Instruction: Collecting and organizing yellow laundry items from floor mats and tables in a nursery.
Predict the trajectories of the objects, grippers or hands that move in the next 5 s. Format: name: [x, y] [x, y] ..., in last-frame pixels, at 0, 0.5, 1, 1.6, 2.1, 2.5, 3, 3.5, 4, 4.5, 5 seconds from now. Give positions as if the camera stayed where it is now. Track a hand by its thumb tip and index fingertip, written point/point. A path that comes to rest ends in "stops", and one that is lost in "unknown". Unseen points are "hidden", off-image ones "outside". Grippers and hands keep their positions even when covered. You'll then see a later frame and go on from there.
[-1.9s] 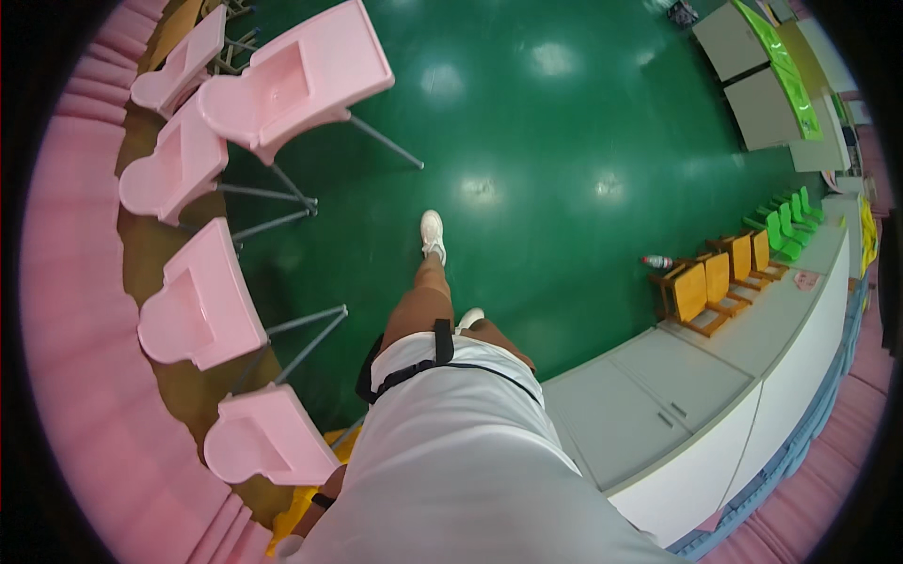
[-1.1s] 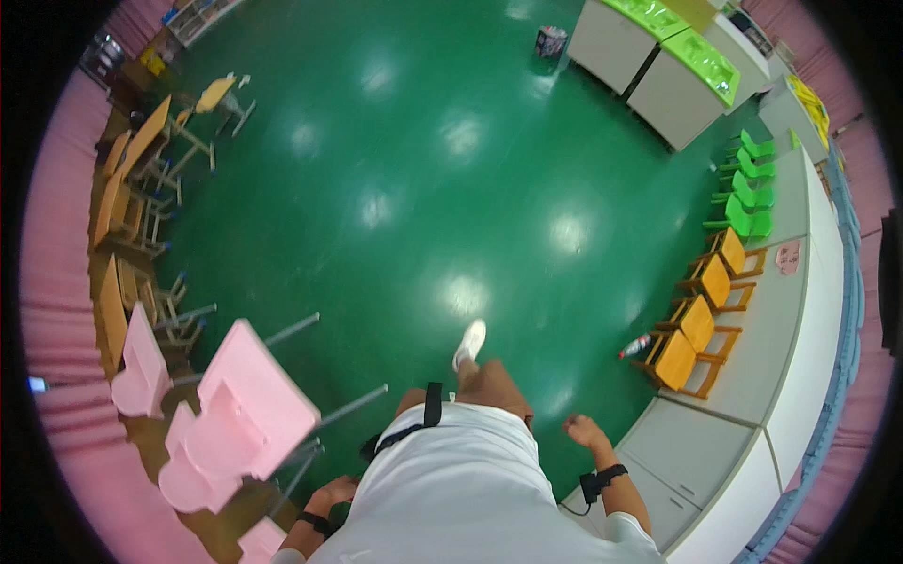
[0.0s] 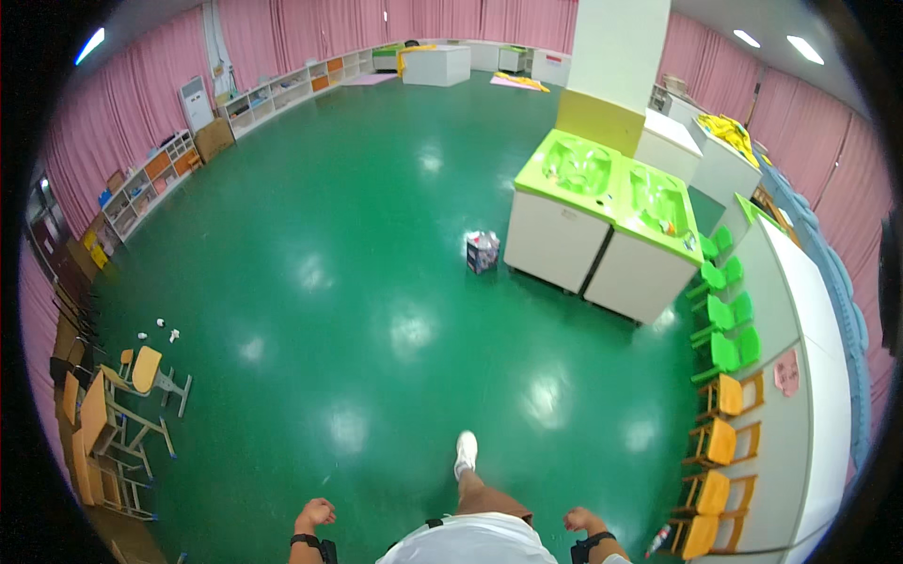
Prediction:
left hand: [329, 506]/[331, 507] [339, 436]/[340, 440] [313, 350]/[313, 355] [314, 246]/[315, 249] [309, 209]/[311, 212] [332, 156]/[332, 159] [340, 158]/[340, 161] [359, 122]/[358, 125] [369, 111]/[369, 114] [377, 102]/[378, 104] [389, 91]/[390, 92]
right hand: [563, 518]/[563, 520] [521, 367]/[524, 370] [457, 290]/[459, 296] [445, 223]/[445, 227] [409, 180]/[409, 185] [413, 169]/[414, 168] [415, 147]/[416, 149] [419, 131]/[417, 133] [431, 117]/[432, 118] [434, 112]/[434, 113] [438, 102]/[438, 104]

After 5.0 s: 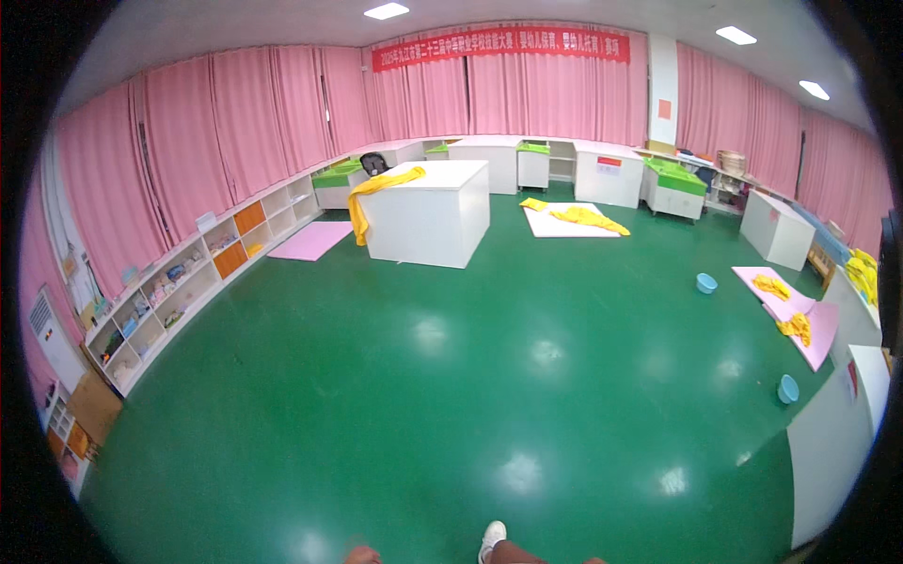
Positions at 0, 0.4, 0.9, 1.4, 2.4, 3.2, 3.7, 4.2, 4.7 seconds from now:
yellow cloth sheet: [375, 185] [375, 185] [375, 185] [375, 185] [375, 185] [386, 184] [395, 192] [393, 183] [431, 169]
left hand: [377, 549]/[380, 550] [376, 509]/[381, 513] [379, 396]/[381, 400] [395, 329]/[396, 334] [382, 249]/[381, 251] [351, 199]/[347, 206] [357, 207]/[352, 210] [376, 169]/[373, 169] [433, 189]/[437, 186]
right hand: outside [540, 452]/[541, 453] [514, 394]/[512, 400] [507, 331]/[507, 334] [438, 214]/[439, 212] [390, 196]/[394, 191] [392, 196]/[396, 193] [391, 191]/[394, 193] [435, 194]/[442, 192]

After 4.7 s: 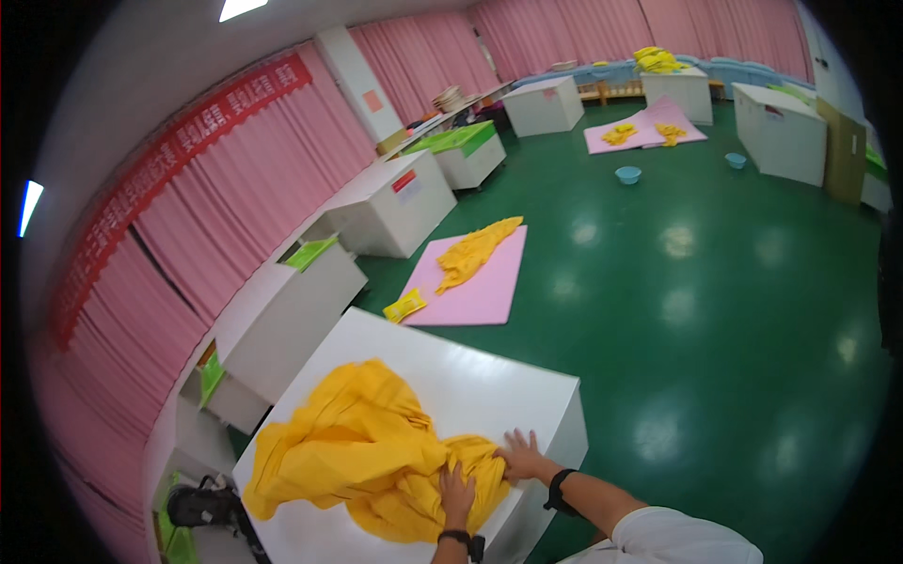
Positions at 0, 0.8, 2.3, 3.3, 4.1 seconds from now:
yellow cloth sheet: [372, 451] [403, 417] [393, 433] stops
left hand: [467, 473]/[450, 459] [467, 456]/[453, 444] [573, 285]/[566, 287] [531, 272]/[530, 275] [505, 216]/[507, 219]
right hand: [500, 471]/[493, 451] [534, 465]/[517, 438] [699, 304]/[702, 309] [586, 194]/[589, 198] [551, 178]/[553, 179]

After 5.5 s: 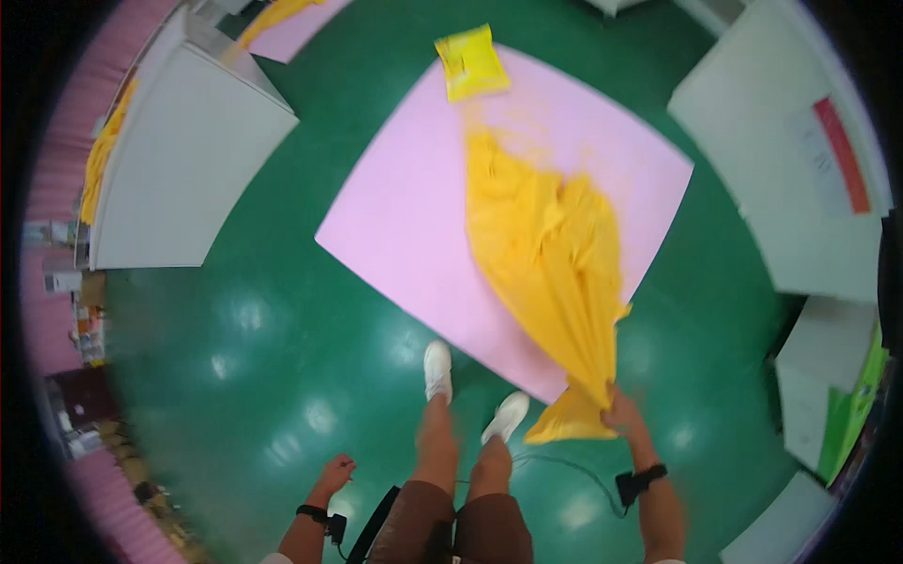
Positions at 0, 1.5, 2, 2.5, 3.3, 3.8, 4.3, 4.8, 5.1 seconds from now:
yellow cloth sheet: [553, 275] [171, 495] [178, 443] [114, 334] [59, 154] [123, 114] stops
right hand: [602, 407]/[607, 386] [189, 499]/[188, 464] [144, 445]/[143, 427] [97, 312]/[100, 306] [90, 129]/[94, 119] [178, 14]/[185, 7] outside outside outside

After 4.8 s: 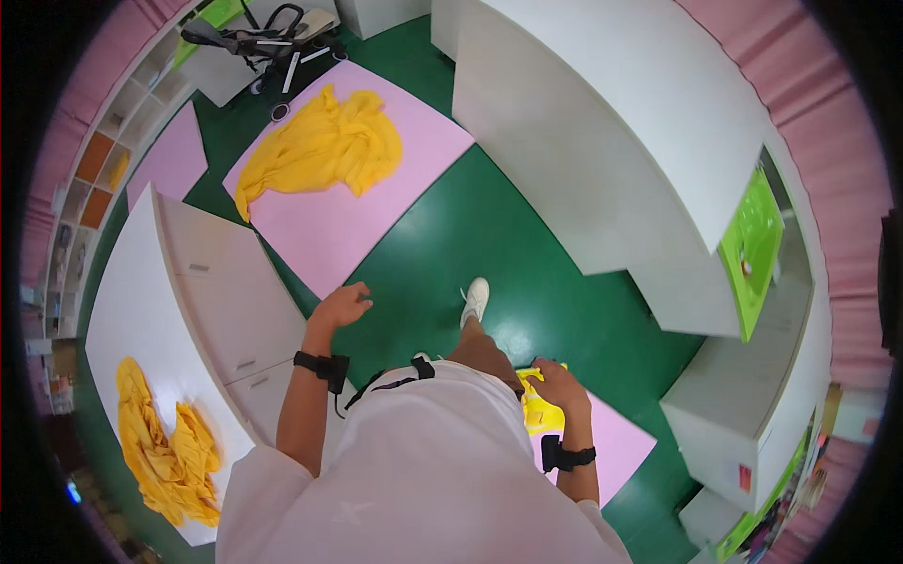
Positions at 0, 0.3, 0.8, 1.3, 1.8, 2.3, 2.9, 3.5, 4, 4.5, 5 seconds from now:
yellow cloth sheet: [323, 147] [323, 147] [323, 147] [323, 147] [346, 130] [277, 22] [239, 240] [257, 387] [112, 403] [159, 394] [159, 394]
left hand: [370, 302]/[365, 292] [355, 251]/[348, 251] [347, 188]/[335, 192] [381, 175]/[364, 163] [401, 176]/[397, 178] [250, 39]/[237, 42] [300, 231]/[293, 225] [220, 427]/[212, 421] [215, 502]/[217, 506] [441, 430]/[448, 426] [428, 517]/[435, 513]
right hand: [531, 374]/[536, 359] [528, 237]/[531, 231] [472, 154]/[475, 156] [490, 197]/[492, 200] [495, 177]/[495, 171] [348, 114]/[336, 116] [140, 234]/[124, 255] [203, 331]/[216, 369] [76, 404]/[68, 403] [262, 449]/[241, 459] [252, 439]/[238, 450]

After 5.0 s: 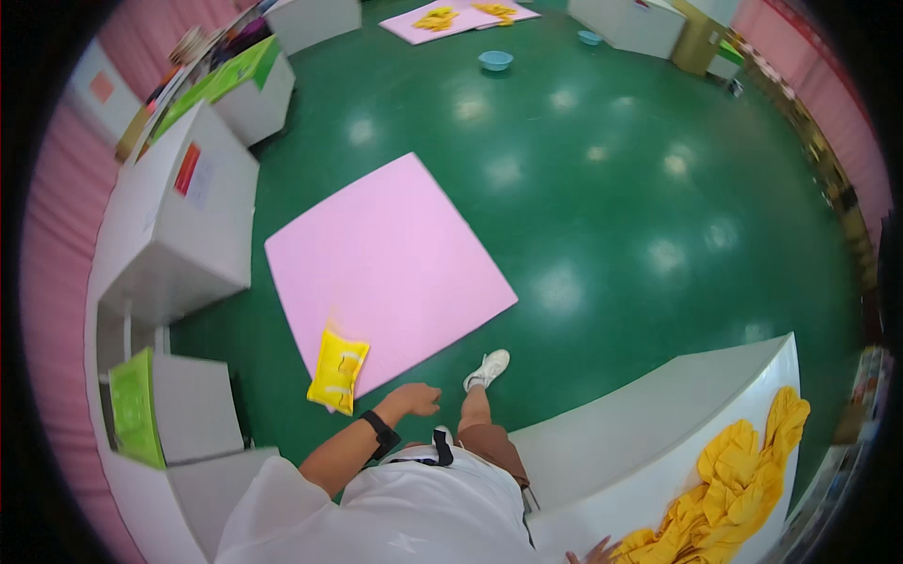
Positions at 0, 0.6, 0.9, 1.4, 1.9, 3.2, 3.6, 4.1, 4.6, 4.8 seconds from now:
left hand: [436, 406]/[433, 397] [509, 233]/[505, 234] [512, 164]/[505, 168] [517, 73]/[512, 77] [475, 68]/[471, 75] [426, 8]/[424, 12] outside outside [445, 6]/[437, 9] [444, 22]/[434, 22]
right hand: [575, 548]/[605, 537] [634, 392]/[635, 392] [641, 300]/[642, 302] [638, 189]/[637, 191] [579, 65]/[580, 69] [471, 5]/[473, 9] [478, 2]/[479, 5] outside/[496, 0] [475, 0]/[476, 2] [470, 13]/[470, 14]

